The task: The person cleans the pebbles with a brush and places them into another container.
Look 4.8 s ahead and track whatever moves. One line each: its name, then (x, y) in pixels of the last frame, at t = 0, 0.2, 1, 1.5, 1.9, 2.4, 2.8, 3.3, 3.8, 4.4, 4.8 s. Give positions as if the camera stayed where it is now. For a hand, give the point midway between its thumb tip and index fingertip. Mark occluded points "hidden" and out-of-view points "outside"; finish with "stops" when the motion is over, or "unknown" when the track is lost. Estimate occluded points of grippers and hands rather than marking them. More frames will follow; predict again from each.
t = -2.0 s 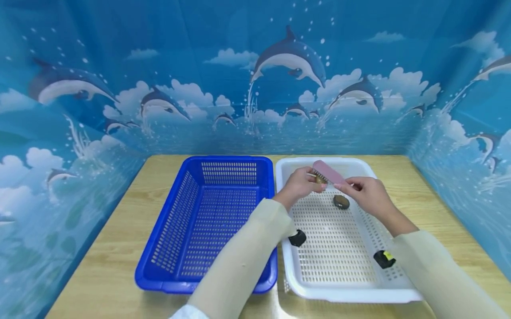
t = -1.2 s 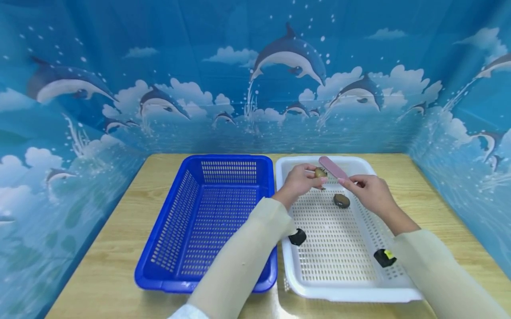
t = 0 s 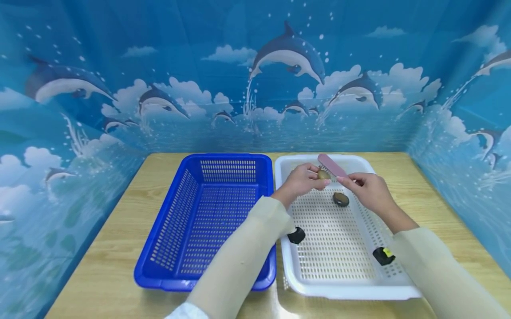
tan pebble: (323, 175) (323, 174) (318, 170) (318, 173) (322, 176) (320, 172) (319, 170) (315, 166) (314, 166) (321, 173) (316, 168)
left hand: (326, 178) (325, 177) (322, 171) (323, 174) (325, 178) (322, 173) (321, 170) (316, 165) (317, 166) (323, 174) (319, 168)

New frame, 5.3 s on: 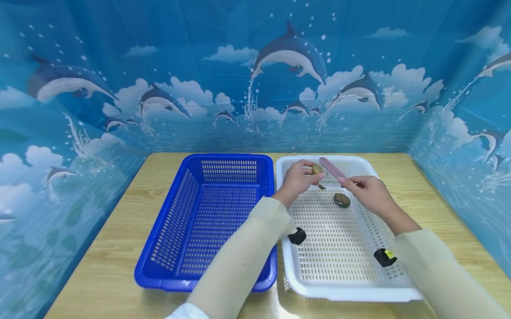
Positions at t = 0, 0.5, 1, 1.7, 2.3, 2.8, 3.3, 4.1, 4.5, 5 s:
left hand: (319, 170) (325, 178) (327, 176) (321, 171) (326, 176) (326, 175) (322, 171) (327, 181) (325, 181) (325, 177)

